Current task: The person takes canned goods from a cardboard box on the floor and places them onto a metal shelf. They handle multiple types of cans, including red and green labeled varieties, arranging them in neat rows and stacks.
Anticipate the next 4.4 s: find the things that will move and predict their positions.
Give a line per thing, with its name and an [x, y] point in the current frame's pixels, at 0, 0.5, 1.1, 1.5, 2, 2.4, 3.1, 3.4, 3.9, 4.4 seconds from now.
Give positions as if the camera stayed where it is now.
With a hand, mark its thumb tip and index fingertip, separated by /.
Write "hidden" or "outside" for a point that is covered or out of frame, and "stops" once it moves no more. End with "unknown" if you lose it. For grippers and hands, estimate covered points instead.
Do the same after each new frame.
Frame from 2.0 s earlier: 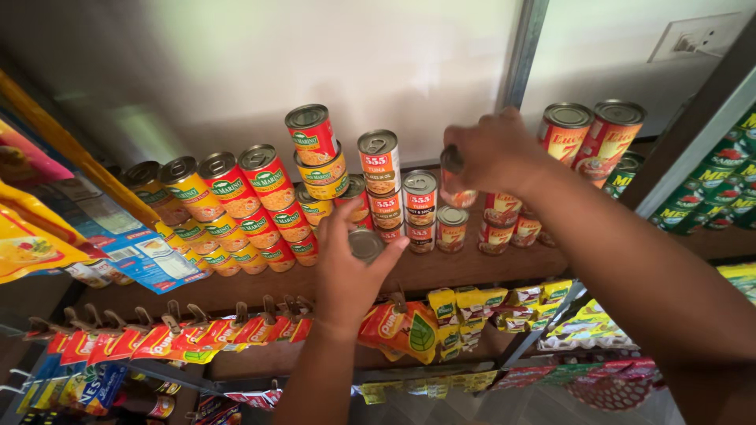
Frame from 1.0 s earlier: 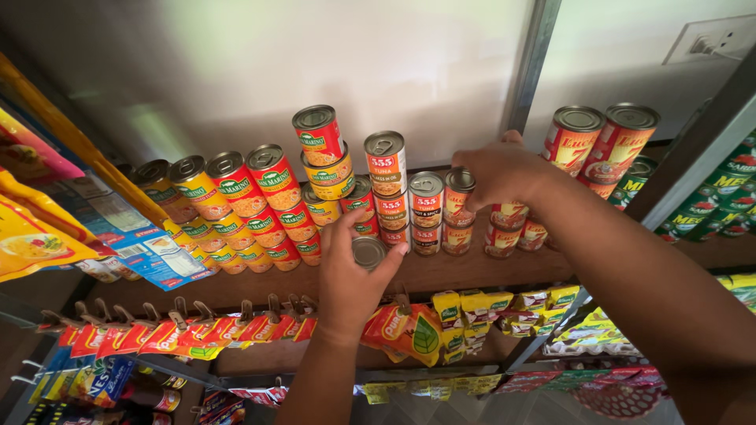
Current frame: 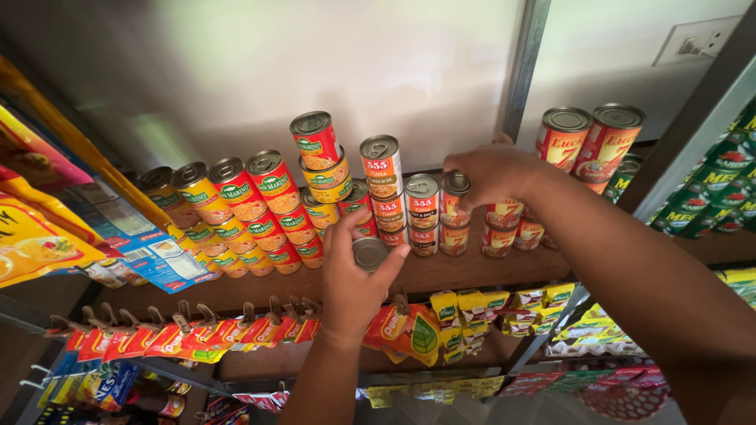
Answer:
red Lucky 7 can: [370, 256] [371, 257] [372, 253] [377, 250] [381, 255] [423, 202] [473, 159] [463, 148] [459, 155] [459, 155]
left hand: [404, 249]/[364, 212] [405, 249]/[366, 211] [402, 245]/[360, 207] [407, 238]/[364, 201] [387, 236]/[361, 204] [370, 184]/[388, 153] [472, 211]/[447, 178] [437, 208]/[414, 183] [418, 216]/[399, 193] [422, 222]/[404, 200]
right hand: [466, 213]/[449, 178] [470, 215]/[451, 176] [465, 209]/[443, 150] [459, 213]/[452, 182] [456, 211]/[441, 160] [417, 247]/[409, 189] [474, 172]/[468, 115] [461, 160]/[465, 111] [453, 167]/[460, 122] [456, 168]/[459, 122]

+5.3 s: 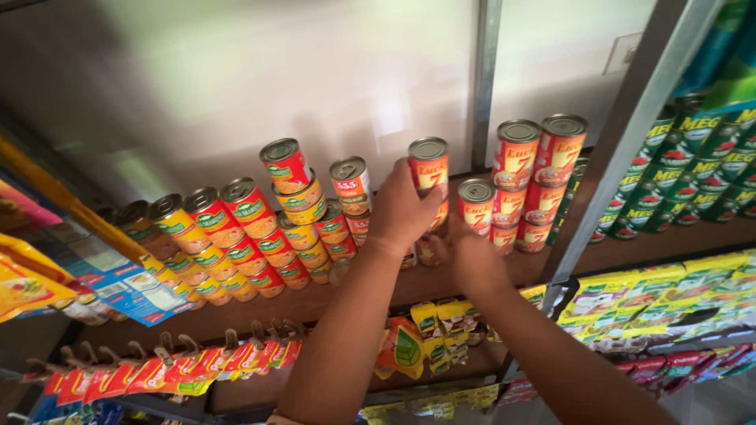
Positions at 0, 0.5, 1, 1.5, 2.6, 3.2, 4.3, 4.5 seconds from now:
left hand: [444, 184]/[420, 167] [439, 185]/[412, 168] [438, 187]/[413, 170] [439, 188]/[412, 170] [467, 206]/[466, 204] [465, 205]/[464, 199] [527, 171]/[518, 127] [520, 169]/[511, 129]
right hand: [433, 239]/[446, 228] [426, 244]/[443, 230] [420, 238]/[443, 226] [420, 239]/[443, 224] [460, 258]/[480, 257] [459, 256]/[479, 255] [484, 240]/[499, 243] [485, 239]/[504, 238]

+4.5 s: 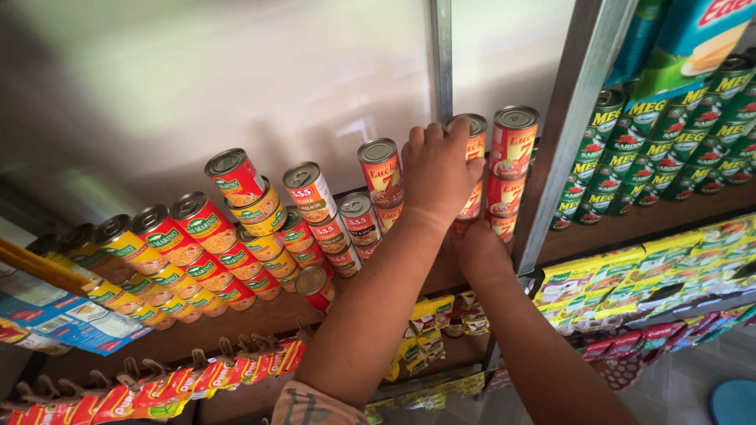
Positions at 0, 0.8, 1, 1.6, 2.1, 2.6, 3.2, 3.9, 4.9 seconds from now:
red Lucky 7 can: [315, 288] [315, 288] [315, 288] [315, 288] [315, 288] [315, 288] [331, 285] [401, 257] [338, 185]
red Lucky 7 can: [468, 143] [460, 143] [463, 134] [457, 156] stops
red Lucky 7 can: [513, 139] [513, 139] [513, 139] [520, 137] [517, 136] [486, 157] stops
left hand: [478, 163]/[465, 124] [481, 165]/[454, 119] [491, 147]/[486, 109] [511, 154]/[522, 114] [508, 151]/[518, 114] [464, 186]/[464, 156] [355, 294]/[319, 271] [413, 311]/[390, 253] [355, 200]/[334, 179]
right hand: [457, 234]/[477, 231] [454, 246]/[474, 243] [538, 236]/[542, 241] [496, 239]/[513, 224] [499, 229]/[510, 222] [545, 244]/[551, 240] [429, 322]/[427, 295] [387, 291]/[390, 245] [388, 185]/[380, 147]

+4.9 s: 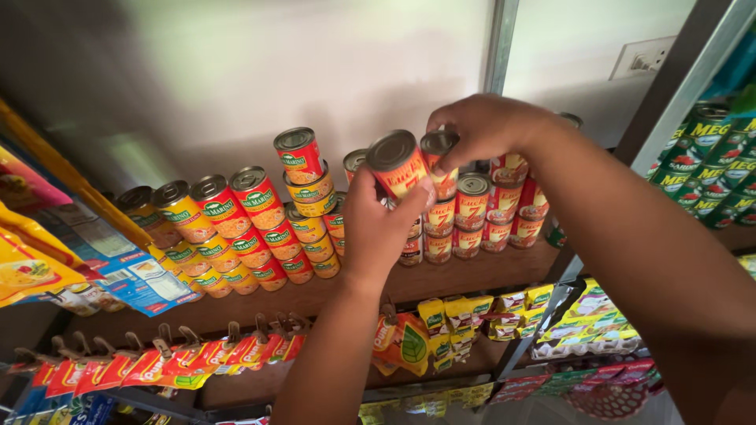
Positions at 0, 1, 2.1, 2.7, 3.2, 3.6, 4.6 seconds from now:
red Lucky 7 can: [441, 163] [470, 159] stops
red Lucky 7 can: [402, 169] [416, 164] [436, 165] stops
left hand: [428, 183]/[405, 161] [442, 179]/[418, 160] [458, 184]/[427, 149] [457, 198]/[424, 154] stops
right hand: [444, 175]/[435, 137] [478, 172]/[470, 140] stops

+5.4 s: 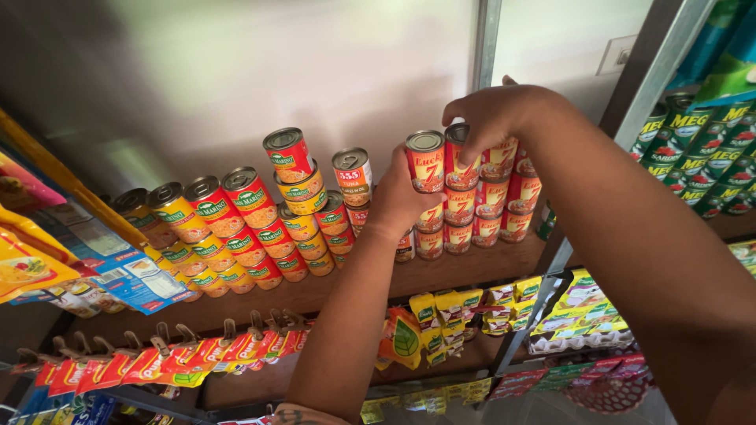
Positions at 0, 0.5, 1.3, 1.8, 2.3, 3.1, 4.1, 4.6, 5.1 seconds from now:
red Lucky 7 can: [461, 157] [461, 158] [443, 167] stops
red Lucky 7 can: [425, 162] [425, 162] [405, 173] stops
green Mega sardines can: [545, 220] [545, 220] [545, 220] [545, 220] [545, 220] [545, 220] [546, 229] [543, 227] [578, 218]
left hand: [445, 197]/[412, 147] [449, 199]/[410, 141] [499, 318]/[493, 292] [543, 313]/[543, 292] [626, 306]/[618, 294] [746, 292]/[733, 277] [631, 230]/[594, 225] [632, 227]/[583, 216] [598, 213]/[571, 195]
right hand: [468, 170]/[449, 127] [465, 173]/[445, 123] [556, 304]/[554, 296] [572, 243]/[583, 244] [622, 236]/[634, 241] outside outside outside [704, 191]/[696, 173]

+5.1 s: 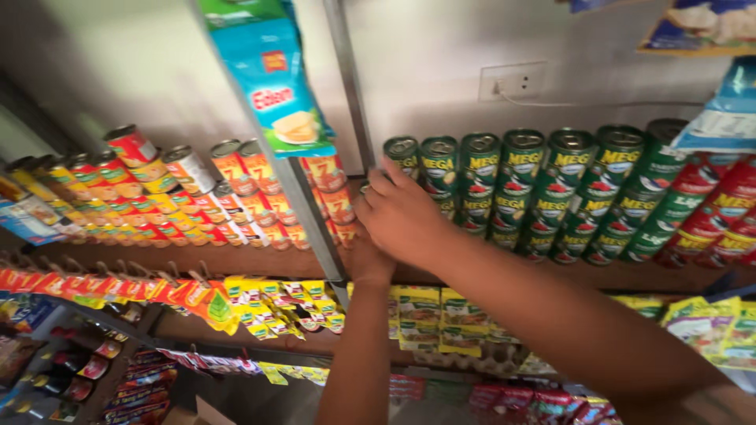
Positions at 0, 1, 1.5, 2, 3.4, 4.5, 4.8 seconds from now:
green Mega sardines can: [369, 195] [489, 155] [675, 92] [672, 106] [650, 103] stops
green Mega sardines can: [386, 232] [400, 219] [580, 78] [621, 102] [579, 102] [586, 107] [586, 107]
green Mega sardines can: [402, 158] [402, 158] [402, 158] [402, 158] [402, 158] [403, 165] [381, 125]
left hand: [390, 230]/[364, 209] [435, 234]/[390, 204] [612, 98]/[573, 65] [649, 120]/[606, 91] [589, 143]/[556, 95] [426, 177]/[390, 144] [418, 139]/[387, 114]
right hand: [372, 222]/[370, 206] [497, 171]/[505, 101] [668, 82]/[702, 50] [671, 104]/[695, 66] [622, 136]/[667, 62] [527, 258]/[542, 220] [540, 253]/[555, 217]

